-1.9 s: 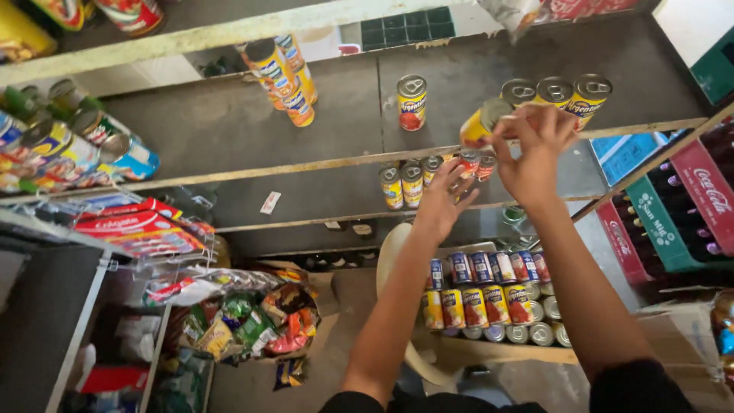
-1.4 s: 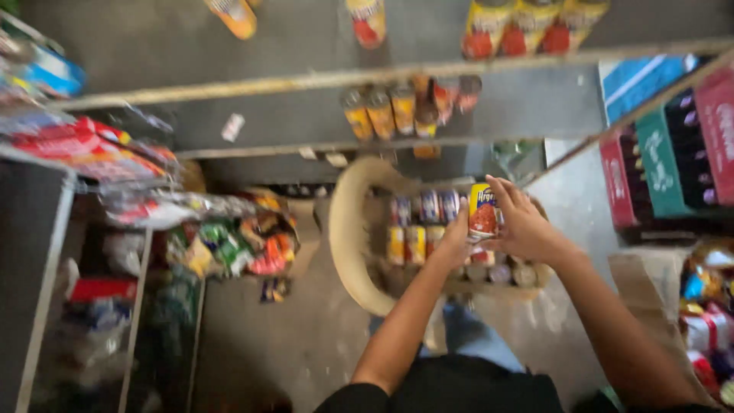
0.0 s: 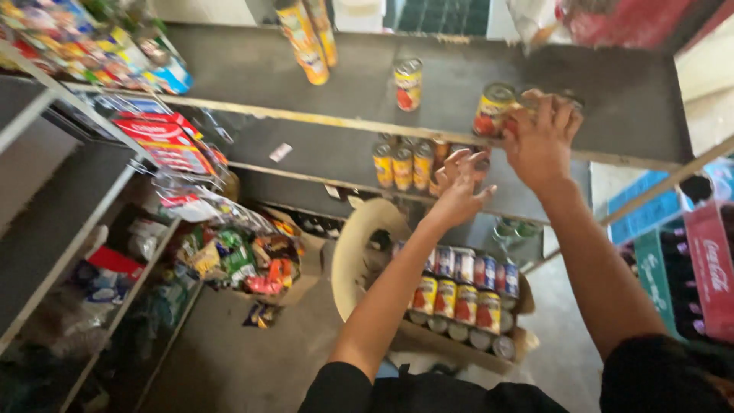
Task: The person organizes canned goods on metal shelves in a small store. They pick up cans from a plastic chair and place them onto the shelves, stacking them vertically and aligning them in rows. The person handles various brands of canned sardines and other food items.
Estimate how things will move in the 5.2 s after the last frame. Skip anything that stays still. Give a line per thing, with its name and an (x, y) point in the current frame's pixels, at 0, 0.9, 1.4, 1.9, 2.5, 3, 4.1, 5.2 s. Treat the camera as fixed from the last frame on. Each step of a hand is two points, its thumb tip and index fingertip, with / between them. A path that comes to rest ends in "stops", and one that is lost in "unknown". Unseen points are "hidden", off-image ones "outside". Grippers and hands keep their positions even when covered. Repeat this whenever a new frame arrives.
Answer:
yellow Argentina can: (493, 111) (498, 247) (522, 298) (527, 290) (542, 319) stops
yellow Argentina can: (530, 112) (530, 112) (530, 112) (530, 112) (530, 112) (530, 112) hidden (535, 91)
yellow Argentina can: (568, 112) (568, 112) (568, 112) (568, 112) (568, 112) (557, 126) (466, 265) (466, 281)
left hand: (494, 189)/(483, 151) (481, 228)/(510, 239) (496, 302)/(496, 288) (484, 324)/(506, 298) (493, 267)/(506, 240) (537, 199)/(527, 172) (465, 270)/(457, 252) (523, 164)/(512, 145)
right hand: (507, 134)/(515, 118) (510, 252)/(516, 240) (518, 326)/(525, 270) (519, 319)/(531, 271) (533, 257)/(539, 233) (545, 135)/(573, 103) (470, 272)/(482, 248) (517, 99)/(559, 54)

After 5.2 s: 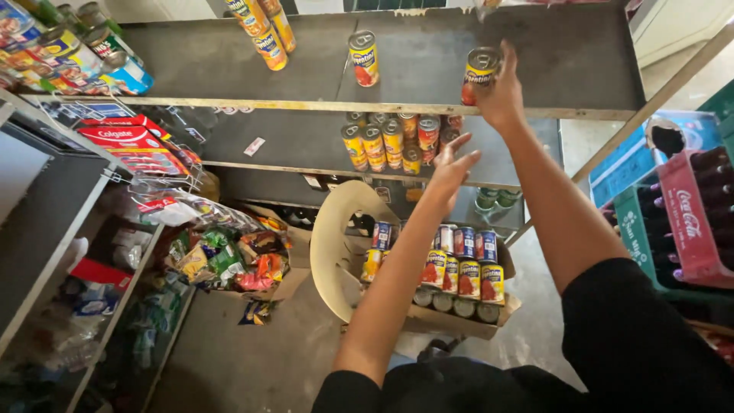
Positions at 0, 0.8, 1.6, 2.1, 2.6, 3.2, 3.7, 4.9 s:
yellow Argentina can: (481, 76) (461, 275) (459, 278) (394, 326) (394, 326) (394, 326) (394, 326) hidden
yellow Argentina can: (434, 270) (435, 262) (441, 271) (363, 324) (363, 324) (363, 324) (363, 324) hidden
yellow Argentina can: (365, 59) (365, 59) (365, 59) (365, 59) (363, 80) (370, 114) (451, 253) (396, 278)
left hand: (479, 150)/(469, 132) (444, 266)/(440, 246) (445, 274)/(439, 252) (397, 174)/(388, 145) (411, 90)/(364, 50) (413, 120)/(404, 100) (471, 252)/(466, 238) (410, 276)/(403, 257)
right hand: (471, 87)/(506, 40) (455, 262)/(468, 241) (461, 261)/(462, 242) (406, 169)/(402, 148) (417, 125)/(422, 102) (414, 165)/(452, 127) (457, 275)/(480, 211) (408, 302)/(402, 249)

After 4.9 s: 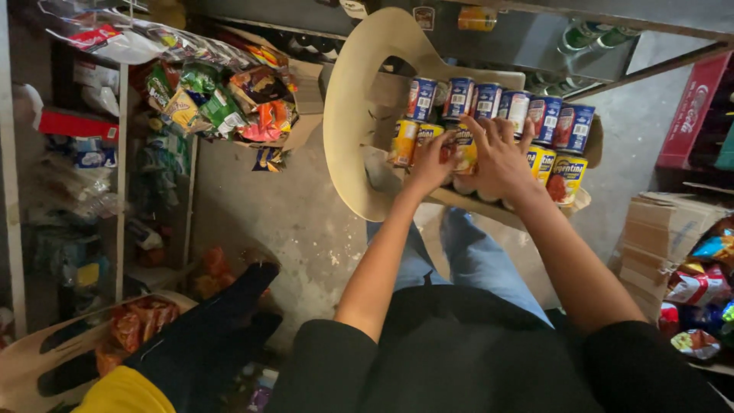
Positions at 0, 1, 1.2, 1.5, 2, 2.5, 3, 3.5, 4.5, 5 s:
left hand: (461, 154)/(457, 131) outside outside outside outside outside unknown
right hand: (459, 182)/(466, 117) outside outside unknown

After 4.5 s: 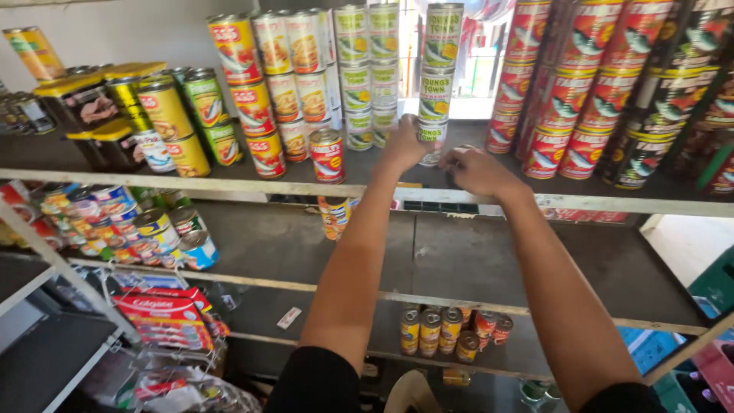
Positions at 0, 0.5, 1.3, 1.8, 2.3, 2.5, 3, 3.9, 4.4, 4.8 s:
stack of green Young's Town cans: (437, 83) (463, 73) (467, 78) (481, 75) (481, 75) (481, 75) (481, 75) hidden hidden hidden
stack of green Young's Town cans: (384, 78) (384, 78) (384, 78) (384, 78) (381, 76) (394, 75) (441, 82) (479, 83) (488, 85) (488, 85)
left hand: (441, 144)/(417, 122) (463, 137)/(438, 116) (460, 144)/(434, 118) (399, 162)/(383, 130) (396, 155)/(372, 121) (403, 154)/(379, 117) (425, 157)/(419, 139) (457, 147)/(446, 132) (433, 149)/(420, 125) (380, 159)/(362, 126)
right hand: (451, 168)/(445, 163) (455, 171)/(452, 146) (453, 180)/(451, 163) (411, 144)/(420, 113) (381, 125)/(406, 107) (394, 136)/(409, 114) (420, 148)/(442, 121) (464, 150)/(469, 138) (458, 151)/(456, 143) (399, 123)/(404, 103)

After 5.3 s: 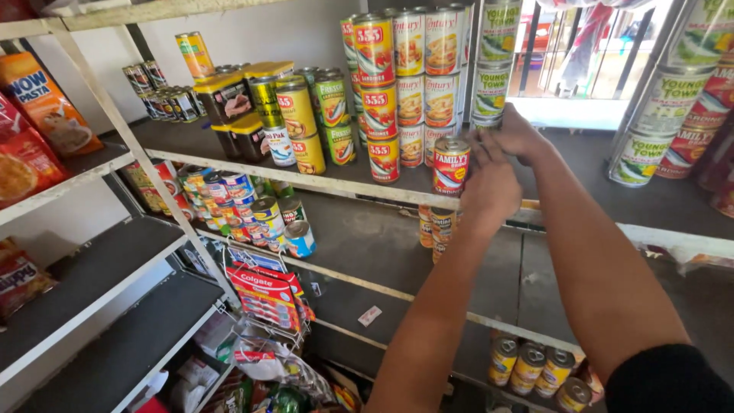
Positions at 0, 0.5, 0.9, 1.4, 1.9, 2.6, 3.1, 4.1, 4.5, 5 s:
red Family's sardine can: (451, 166) (451, 166) (451, 166) (451, 166) (451, 166) (462, 147) (658, 166) (710, 176) (698, 183) (698, 183)
stack of green Young's Town cans: (492, 83) (549, 101) (635, 116) (673, 112) (681, 100) stops
left hand: (504, 176)/(474, 130) (532, 169)/(507, 134) (605, 180)/(583, 151) (630, 172)/(607, 153) (562, 168)/(558, 122) (465, 175)/(446, 140) (642, 201)/(626, 131) (689, 197)/(680, 162) (501, 154)/(493, 123) (446, 176)/(427, 129)
right hand: (473, 136)/(484, 109) (518, 154)/(536, 125) (590, 168)/(606, 137) (625, 169)/(651, 143) (680, 165)/(732, 121) (451, 164)/(478, 118) (633, 179)/(679, 128) outside/(730, 187) (603, 168)/(601, 143) (435, 134)/(471, 110)

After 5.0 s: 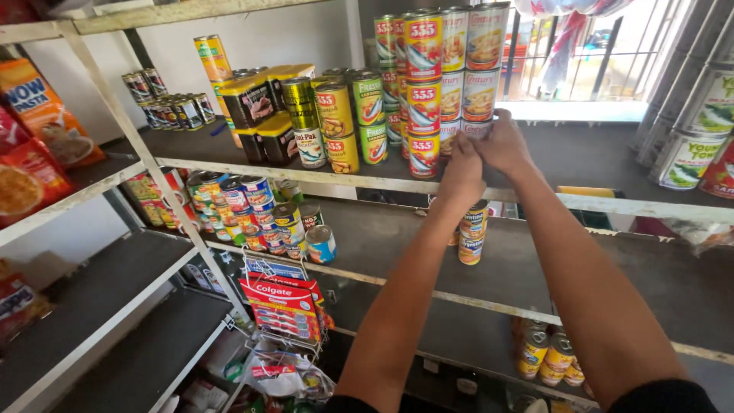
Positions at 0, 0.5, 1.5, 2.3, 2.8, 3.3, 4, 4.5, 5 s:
stack of white Century tuna cans: (481, 89) (493, 94) (609, 87) (621, 91) (630, 87) stops
stack of white Century tuna cans: hidden hidden (486, 93) (486, 93) (486, 93) (477, 90) (497, 98) (510, 102) (517, 102)
left hand: (476, 176)/(459, 131) (484, 172)/(461, 130) (580, 147)/(562, 124) (594, 152)/(582, 127) (543, 154)/(530, 131) (481, 163)/(473, 139) (496, 155)/(473, 127) (516, 163)/(488, 144) (520, 163)/(491, 138)
right hand: (465, 136)/(497, 112) (477, 146)/(500, 130) (568, 176)/(565, 164) (574, 183)/(565, 174) (586, 174)/(573, 160) (474, 138)/(487, 116) (493, 147)/(491, 129) (493, 135)/(505, 110) (502, 145)/(522, 117)

